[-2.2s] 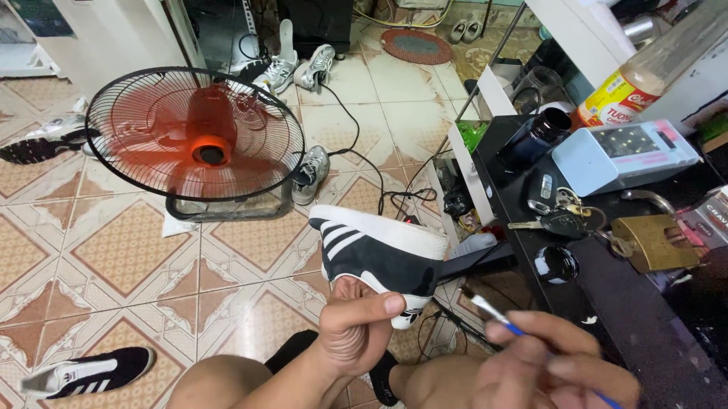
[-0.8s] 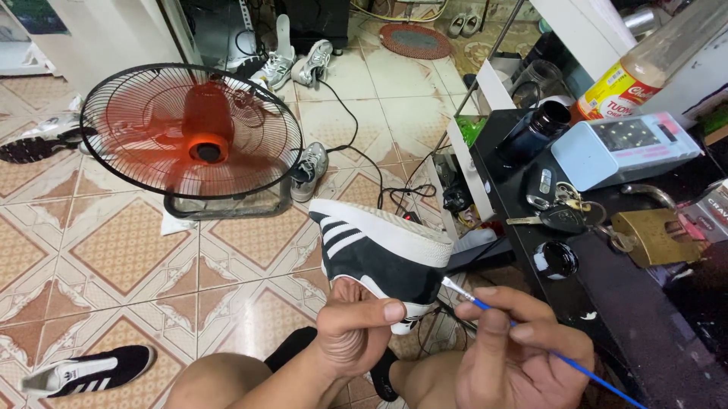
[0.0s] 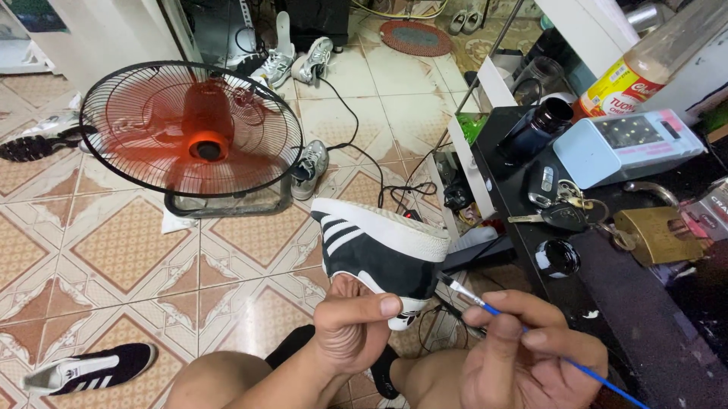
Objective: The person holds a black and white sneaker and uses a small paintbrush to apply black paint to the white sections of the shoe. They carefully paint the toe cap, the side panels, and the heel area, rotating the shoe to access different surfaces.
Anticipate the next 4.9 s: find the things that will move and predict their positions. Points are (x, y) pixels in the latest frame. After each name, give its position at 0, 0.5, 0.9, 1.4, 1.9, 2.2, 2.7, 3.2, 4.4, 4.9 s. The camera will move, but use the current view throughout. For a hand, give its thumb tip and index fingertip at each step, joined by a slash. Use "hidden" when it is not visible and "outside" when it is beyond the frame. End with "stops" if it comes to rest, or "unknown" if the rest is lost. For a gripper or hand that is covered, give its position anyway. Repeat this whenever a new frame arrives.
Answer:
small blue paintbrush: (540, 342) (539, 344) (538, 348) (539, 344) (548, 347) (574, 354) (669, 334) (667, 332) (561, 339) (558, 336)
left hand: (391, 304)/(403, 241) (390, 304)/(403, 237) (389, 303)/(402, 240) (390, 307)/(404, 242) (387, 306)/(399, 236) (386, 295)/(404, 241) (433, 324)/(431, 271) (441, 323)/(436, 279) (435, 320)/(430, 270) (434, 319)/(429, 269)
right hand: (507, 315)/(542, 328) (489, 310)/(521, 328) (493, 314)/(525, 334) (495, 312)/(527, 331) (493, 308)/(526, 327) (555, 331)/(578, 352) (615, 293)/(648, 307) (632, 325)/(636, 325) (515, 309)/(550, 318) (506, 307)/(536, 323)

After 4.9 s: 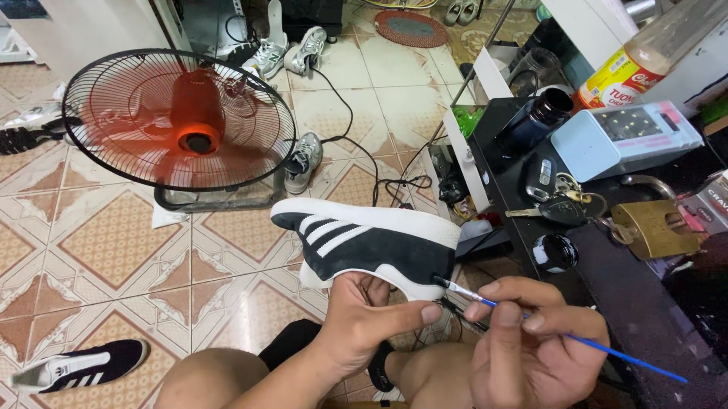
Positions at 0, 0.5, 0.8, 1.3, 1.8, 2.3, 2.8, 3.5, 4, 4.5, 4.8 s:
black and white striped sneaker: (367, 244) (368, 245) (369, 244) (369, 244) (371, 244) (382, 247) (392, 247) (381, 244) stops
small blue paintbrush: (560, 329) (563, 326) (560, 315) (560, 314) (568, 320) (678, 350) (677, 331) (562, 335) stops
right hand: (507, 300)/(537, 316) (515, 296)/(541, 311) (507, 290)/(534, 297) (507, 287)/(536, 295) (512, 291)/(542, 302) (647, 310)/(637, 321) (605, 284)/(642, 294) (505, 302)/(537, 318) (502, 304)/(538, 320) (514, 302)/(554, 319) (508, 302)/(550, 315)

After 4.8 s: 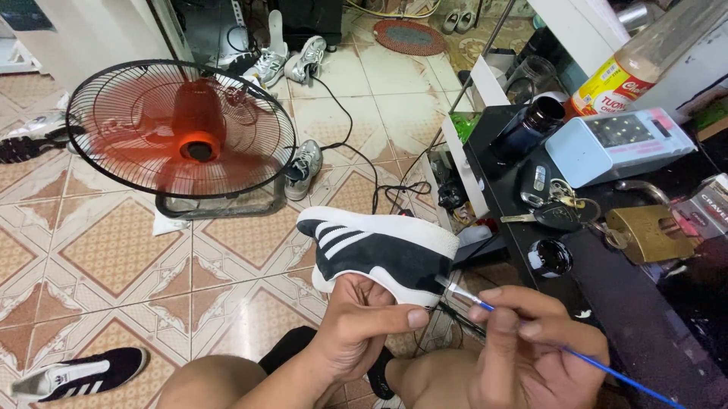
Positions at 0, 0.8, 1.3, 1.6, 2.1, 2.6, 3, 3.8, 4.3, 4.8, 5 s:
small blue paintbrush: (554, 342) (651, 331) (587, 344) (551, 347) (550, 346) (550, 346) (644, 352) (663, 338) (556, 346) (553, 346) (547, 342)
left hand: (418, 316)/(423, 267) (429, 328)/(427, 272) (425, 327)/(426, 272) (422, 326)/(423, 273) (421, 328)/(423, 272) (421, 328)/(423, 271) (423, 327)/(426, 285) (427, 325)/(432, 269) (424, 328)/(429, 277) stops
right hand: (501, 307)/(542, 320) (592, 289)/(629, 304) (569, 321)/(590, 349) (523, 319)/(565, 338) (511, 313)/(554, 334) (518, 314)/(560, 338) (627, 322)/(624, 336) (608, 305)/(633, 322) (536, 319)/(576, 343) (510, 310)/(556, 337) (504, 307)/(546, 330)

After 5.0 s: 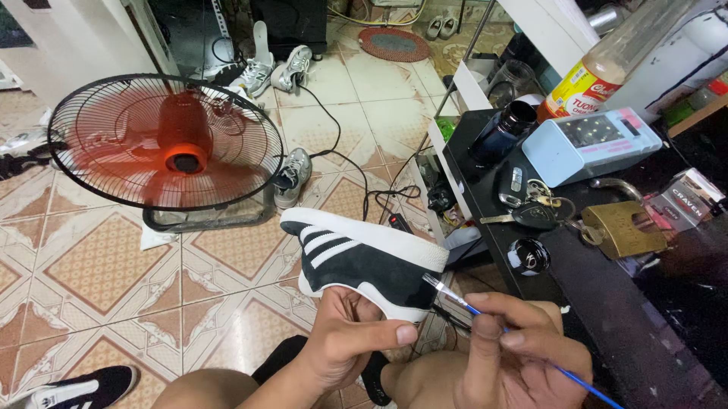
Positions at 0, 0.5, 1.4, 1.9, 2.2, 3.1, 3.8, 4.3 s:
small blue paintbrush: (521, 340) (522, 343) (512, 343) (514, 343) (511, 343) (506, 343) (630, 334) (622, 334)
left hand: (407, 332)/(410, 284) (405, 333)/(407, 284) (406, 335)/(411, 287) (402, 333)/(407, 287) (404, 333)/(409, 290) (404, 330)/(407, 283) (425, 334)/(420, 292) (423, 332)/(417, 291)
right hand: (481, 308)/(520, 328) (479, 309)/(519, 330) (481, 315)/(525, 336) (477, 312)/(520, 334) (476, 312)/(518, 332) (479, 316)/(519, 336) (569, 289)/(598, 311) (579, 305)/(604, 333)

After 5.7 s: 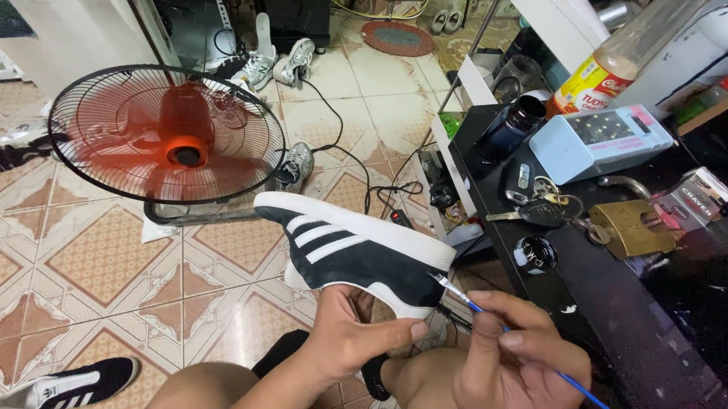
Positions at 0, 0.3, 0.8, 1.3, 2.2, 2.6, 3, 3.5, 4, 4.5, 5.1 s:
small blue paintbrush: (516, 337) (519, 338) (525, 341) (558, 351) (632, 329) (527, 341) (513, 337) (518, 340) (511, 344) (642, 343) (638, 327)
right hand: (483, 310)/(524, 328) (482, 308)/(520, 323) (486, 308)/(525, 328) (568, 330)/(574, 348) (601, 311)/(631, 332) (514, 317)/(550, 341) (482, 307)/(526, 333) (483, 307)/(527, 335) (478, 311)/(520, 336) (627, 324)/(625, 341) (580, 280)/(605, 303)

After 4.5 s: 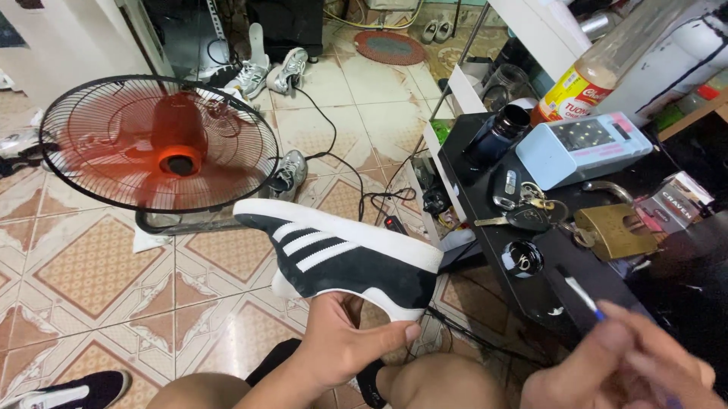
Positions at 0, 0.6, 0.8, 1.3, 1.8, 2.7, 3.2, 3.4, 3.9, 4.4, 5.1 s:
small blue paintbrush: (626, 344) (621, 328) (616, 328) (504, 348) (502, 342) (499, 345) (501, 348) (490, 347) (502, 347) (625, 340) (601, 339)
left hand: (410, 330)/(404, 284) (417, 333)/(410, 293) (415, 332)/(410, 291) (413, 332)/(409, 295) (415, 334)/(410, 297) (415, 337)/(408, 296) (414, 337)/(408, 298) (415, 337)/(411, 301) (415, 337)/(409, 297) (417, 337)/(412, 301) (417, 332)/(412, 294)
right hand: (610, 326)/(610, 342) (565, 284)/(589, 305) (575, 293)/(606, 312) (488, 325)/(529, 346) (472, 314)/(514, 335) (469, 313)/(509, 339) (474, 319)/(514, 342) (468, 323)/(507, 345) (472, 314)/(511, 342) (595, 312)/(602, 324) (573, 324)/(588, 345)

